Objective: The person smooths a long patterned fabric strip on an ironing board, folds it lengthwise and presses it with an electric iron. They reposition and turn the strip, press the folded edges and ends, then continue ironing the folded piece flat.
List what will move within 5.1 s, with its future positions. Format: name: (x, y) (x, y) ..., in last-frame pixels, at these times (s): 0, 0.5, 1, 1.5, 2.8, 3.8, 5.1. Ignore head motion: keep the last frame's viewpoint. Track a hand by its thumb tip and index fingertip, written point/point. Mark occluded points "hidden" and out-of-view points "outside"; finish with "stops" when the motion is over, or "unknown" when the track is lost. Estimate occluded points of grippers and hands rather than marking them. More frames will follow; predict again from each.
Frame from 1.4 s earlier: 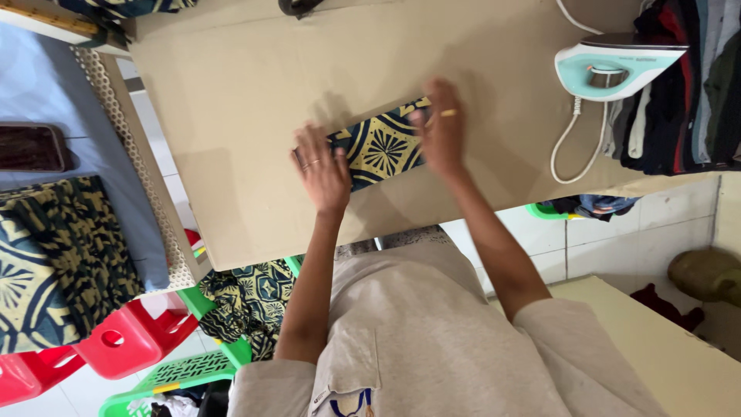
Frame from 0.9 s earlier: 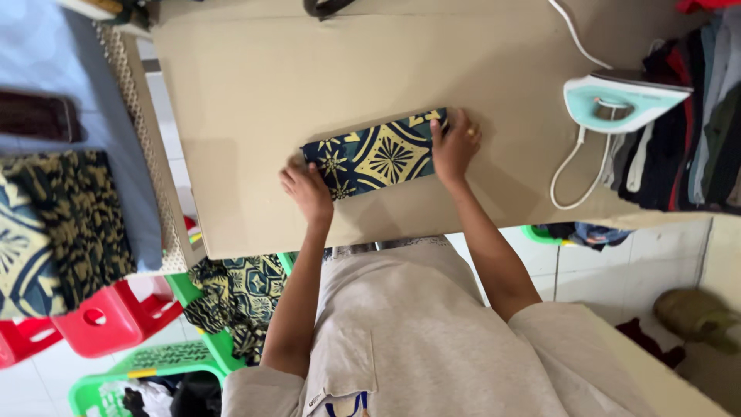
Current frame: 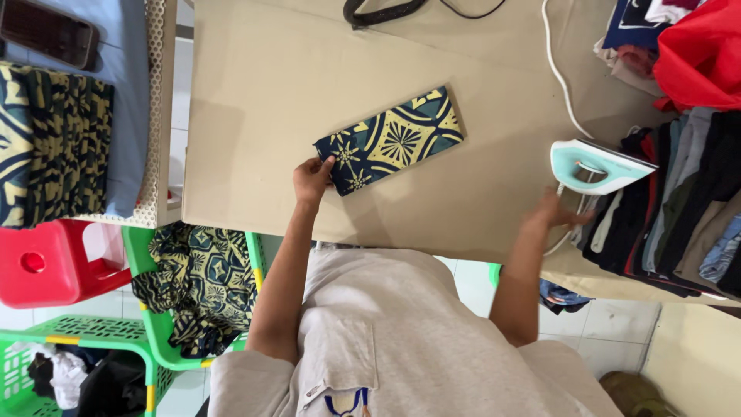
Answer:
mint and white electric iron: (596, 167) (599, 147) (364, 166) (349, 163) (428, 141) (442, 104) (477, 144)
left hand: (334, 154)/(331, 159) (334, 158)/(334, 165) (316, 172)/(323, 174) (305, 160)/(300, 152) unknown
right hand: (579, 186)/(593, 198) (598, 145)/(611, 146) (366, 157)/(385, 151) (344, 151)/(366, 148) (418, 128)/(441, 129) (433, 90)/(456, 88) (455, 123)/(476, 117)

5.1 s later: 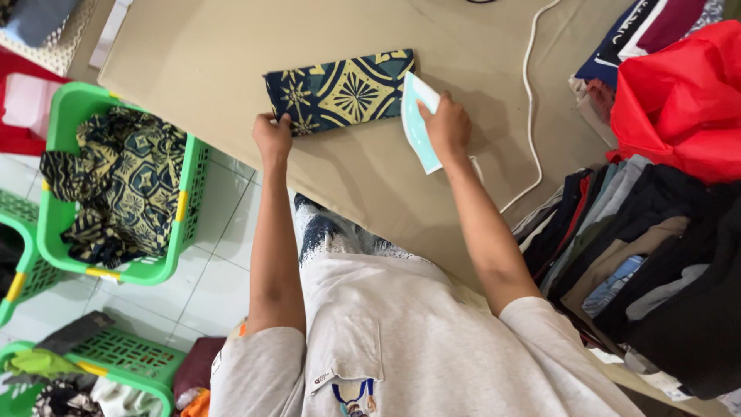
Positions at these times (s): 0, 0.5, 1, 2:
folded navy and yellow patterned fabric strip: (342, 93) (347, 110) stops
mint and white electric iron: (424, 120) (344, 147) (318, 142) (384, 86)
left hand: (290, 105)/(276, 107) (288, 165)/(293, 162) (262, 149)/(260, 140) (320, 136)/(305, 109)
right hand: (417, 103)/(439, 105) (334, 144)/(352, 132) (304, 144)/(323, 132) (377, 70)/(400, 68)

